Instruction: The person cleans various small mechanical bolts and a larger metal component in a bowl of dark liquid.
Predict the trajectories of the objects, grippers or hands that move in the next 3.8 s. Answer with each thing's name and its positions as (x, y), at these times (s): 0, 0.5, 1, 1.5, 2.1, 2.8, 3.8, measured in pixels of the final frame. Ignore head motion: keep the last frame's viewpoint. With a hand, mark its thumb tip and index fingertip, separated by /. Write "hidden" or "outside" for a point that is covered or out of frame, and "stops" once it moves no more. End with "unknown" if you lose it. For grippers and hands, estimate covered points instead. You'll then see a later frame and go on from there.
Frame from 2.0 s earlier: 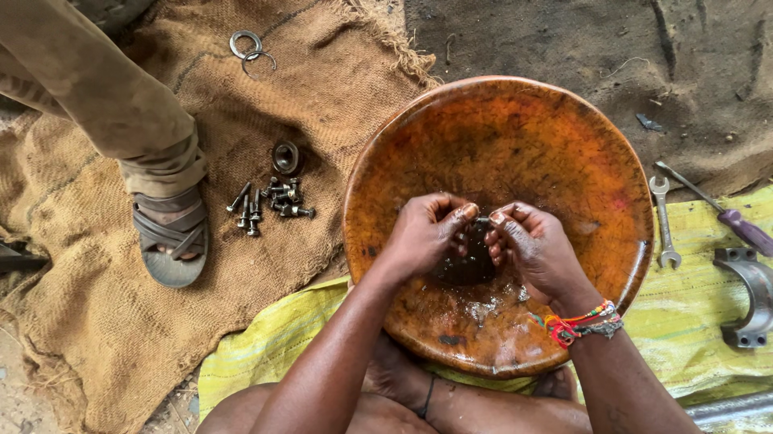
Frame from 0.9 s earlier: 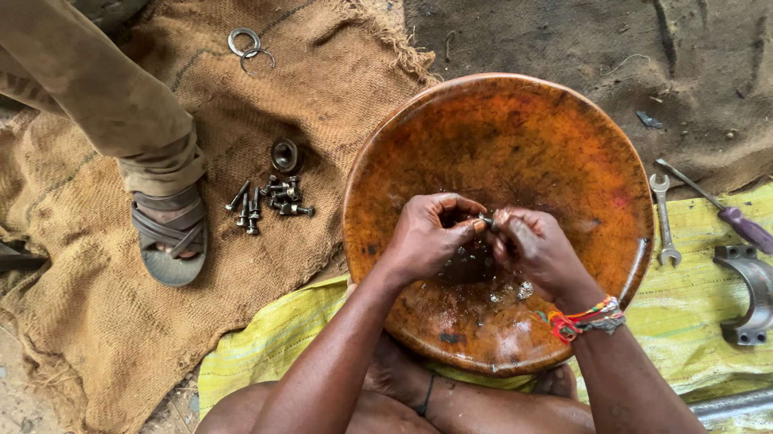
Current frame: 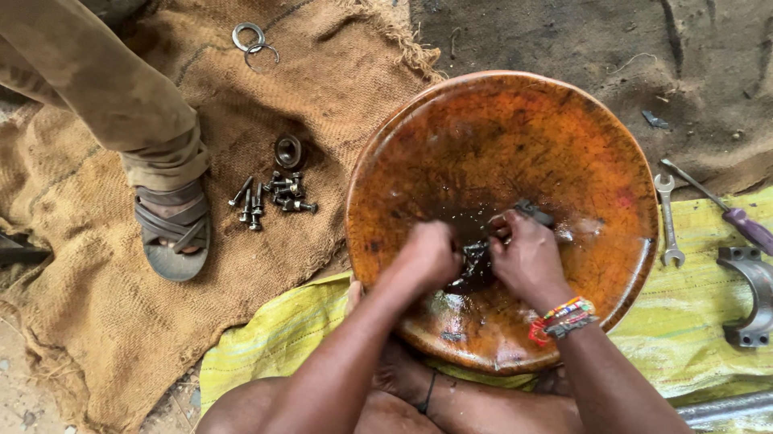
short steel hex bolt: (479, 220) (476, 227) (477, 228) (476, 224) (479, 225) (466, 210) (491, 223)
small dark cleaning rag: (531, 213) hidden hidden hidden hidden (508, 229) (510, 213)
left hand: (452, 256)/(444, 249) (469, 234)/(466, 227) (471, 230)/(467, 223) (469, 229)/(463, 223) (468, 228)/(463, 222) (459, 213)/(453, 207) (482, 221)/(484, 209)
right hand: (496, 252)/(489, 236) (483, 234)/(476, 234) (494, 228)/(482, 230) (505, 211)/(497, 208) (498, 228)/(488, 229) (517, 237)/(509, 212) (505, 211)/(500, 201)

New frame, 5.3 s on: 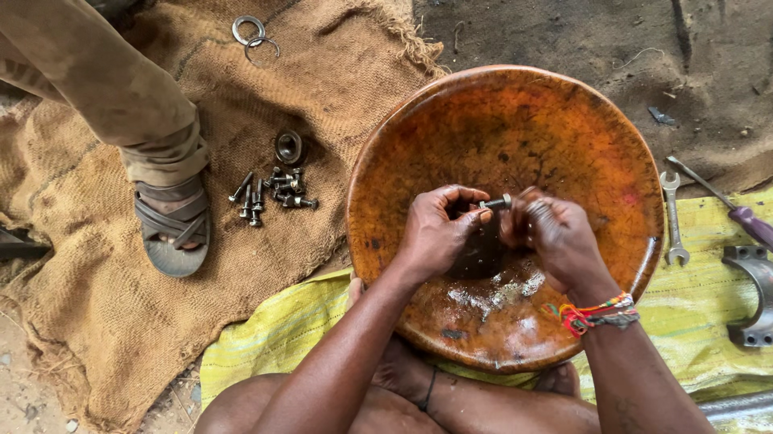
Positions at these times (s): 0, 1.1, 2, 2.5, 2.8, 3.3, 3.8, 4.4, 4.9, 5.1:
short steel hex bolt: (495, 204) (488, 216) (376, 191) (330, 201) (308, 205) (278, 212) stops
small dark cleaning rag: hidden hidden (535, 228) (519, 231) (642, 191) hidden hidden hidden hidden hidden
curved metal bearing cap: (761, 294) (761, 294) (761, 294) (761, 294) (761, 294) (761, 294) outside (417, 192) (461, 229) (472, 242)
left hand: (484, 216)/(486, 200) (491, 223)/(495, 212) (367, 215)/(363, 197) (241, 161)/(211, 152) (363, 191)/(348, 167) (464, 223)/(464, 205) (495, 230)/(507, 224) (375, 172)/(418, 171) (419, 211)/(472, 219) (447, 223)/(469, 216)
right hand: (526, 202)/(517, 217) (510, 212)/(503, 225) (522, 235)/(529, 216) (518, 242)/(505, 225) (672, 196)/(672, 175) (746, 300)/outside outside (449, 268)/(449, 236) (473, 246)/(457, 229) (479, 232)/(471, 213)

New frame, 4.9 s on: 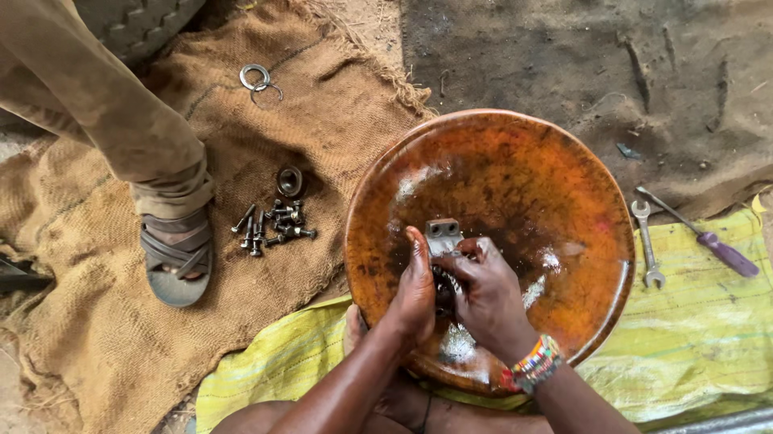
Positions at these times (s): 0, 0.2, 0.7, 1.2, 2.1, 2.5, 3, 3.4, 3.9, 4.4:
small dark cleaning rag: hidden hidden hidden hidden (503, 255) (470, 287) (504, 252) (522, 232) (479, 269) hidden
curved metal bearing cap: (443, 253) (456, 265) (459, 259) (465, 268) (463, 269) (438, 259) (470, 257) (471, 262) (436, 274) (427, 276)
left hand: (404, 237)/(454, 244) (429, 247)/(451, 241) (441, 252)/(468, 251) (446, 256)/(478, 260) (435, 248)/(448, 249) (400, 230)/(454, 241) (461, 263)/(457, 286) (486, 289)/(478, 280) (464, 302)/(452, 291) (441, 304)/(442, 307)
right hand: (454, 269)/(439, 252) (458, 255)/(451, 238) (458, 256)/(453, 241) (455, 258)/(452, 248) (480, 248)/(488, 240) (454, 280)/(456, 268) (483, 256)/(492, 241) (513, 232)/(507, 219) (474, 256)/(462, 248) (466, 267)/(457, 254)

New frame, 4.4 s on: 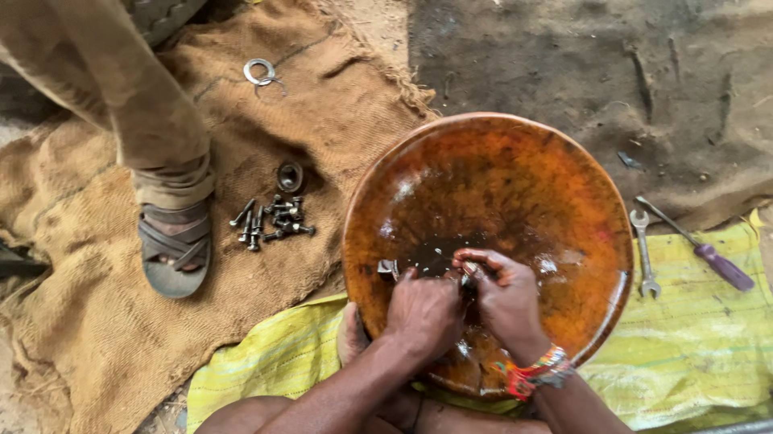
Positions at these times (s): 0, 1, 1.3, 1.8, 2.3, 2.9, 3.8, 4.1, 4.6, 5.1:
small dark cleaning rag: hidden hidden (472, 251) (454, 294) hidden hidden hidden (460, 274) (483, 263) (486, 255)
curved metal bearing cap: (428, 275) (454, 259) (450, 261) (440, 257) (463, 261) (461, 265) (447, 258) (408, 230) (423, 238) (428, 247)
left hand: (440, 304)/(442, 307) (461, 264)/(452, 261) (442, 239)/(450, 251) (431, 244)/(442, 270) (442, 253)/(481, 267) (426, 244)/(460, 253) (409, 241)/(464, 246) (346, 209)/(405, 196) (412, 224)/(433, 227) (398, 221)/(423, 224)
right hand: (468, 268)/(459, 254) (480, 254)/(470, 227) (466, 263)/(475, 238) (444, 289)/(449, 277) (458, 269)/(455, 253) (483, 270)/(471, 248) (448, 277)/(449, 260) (459, 276)/(460, 263) (462, 258)/(469, 250) (473, 260)/(480, 249)

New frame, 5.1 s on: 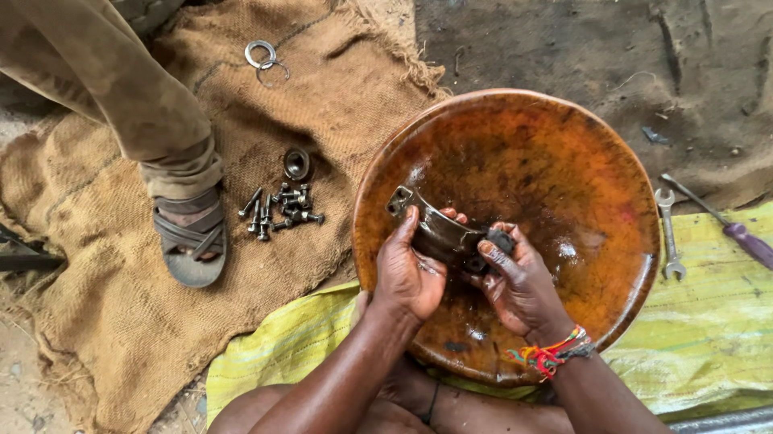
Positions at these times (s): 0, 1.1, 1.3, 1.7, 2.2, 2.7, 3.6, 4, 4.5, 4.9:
small dark cleaning rag: (500, 242) (494, 263) (504, 259) (490, 252) (499, 249) (496, 247) (485, 232) (515, 238) (503, 229) (511, 239)
curved metal bearing cap: (440, 235) (473, 262) (474, 257) (477, 267) (474, 262) (465, 254) (462, 249) (492, 275) (452, 263) (449, 253)
left hand: (407, 210)/(433, 212) (494, 293)/(484, 285) (493, 286)/(484, 278) (493, 289)/(476, 282) (493, 290)/(481, 273) (475, 285)/(468, 273) (481, 271)/(467, 262) (498, 300)/(479, 282) (473, 289)/(475, 273) (465, 282)/(465, 263)
right hand: (486, 247)/(493, 236) (494, 251)/(485, 230) (498, 241)/(485, 222) (494, 239)/(484, 231) (487, 243)/(478, 236) (488, 242)/(486, 222) (501, 249)/(487, 229) (504, 243)/(493, 236) (496, 228)/(487, 224) (530, 227)/(506, 220)

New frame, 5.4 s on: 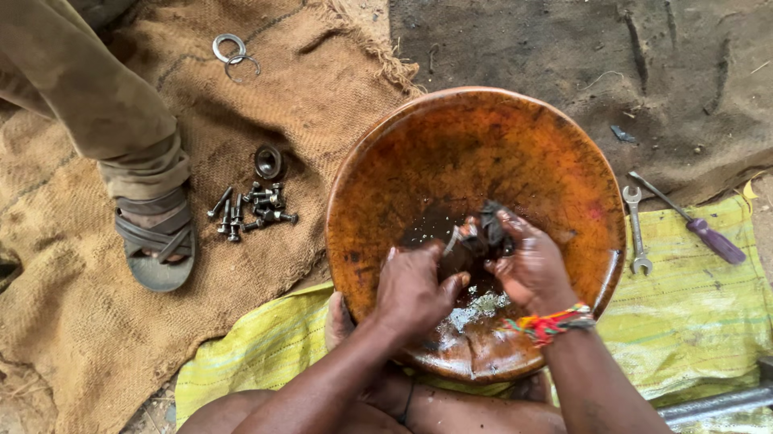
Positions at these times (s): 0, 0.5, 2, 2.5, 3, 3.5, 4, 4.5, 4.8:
small dark cleaning rag: (492, 227) (484, 215) (476, 241) (474, 235) (461, 223) (438, 237) (415, 252) (421, 244) (395, 252)
curved metal bearing cap: (457, 253) (461, 253) (426, 234) (423, 245) (433, 251) (419, 241) (410, 257) (408, 270) (415, 246)
left hand: (455, 280)/(443, 255) (471, 278)/(463, 267) (440, 254)/(425, 247) (433, 227)/(418, 227) (424, 229)/(422, 233) (392, 210)/(413, 223) (391, 226)/(406, 233) (404, 229)/(428, 235) (384, 214)/(419, 215)
right hand: (506, 215)/(491, 212) (501, 209)/(482, 210) (479, 250)/(478, 238) (478, 232)/(475, 214) (467, 233)/(462, 222) (420, 266)/(414, 260) (446, 274)/(426, 249) (435, 262)/(417, 238) (423, 280)/(400, 265)

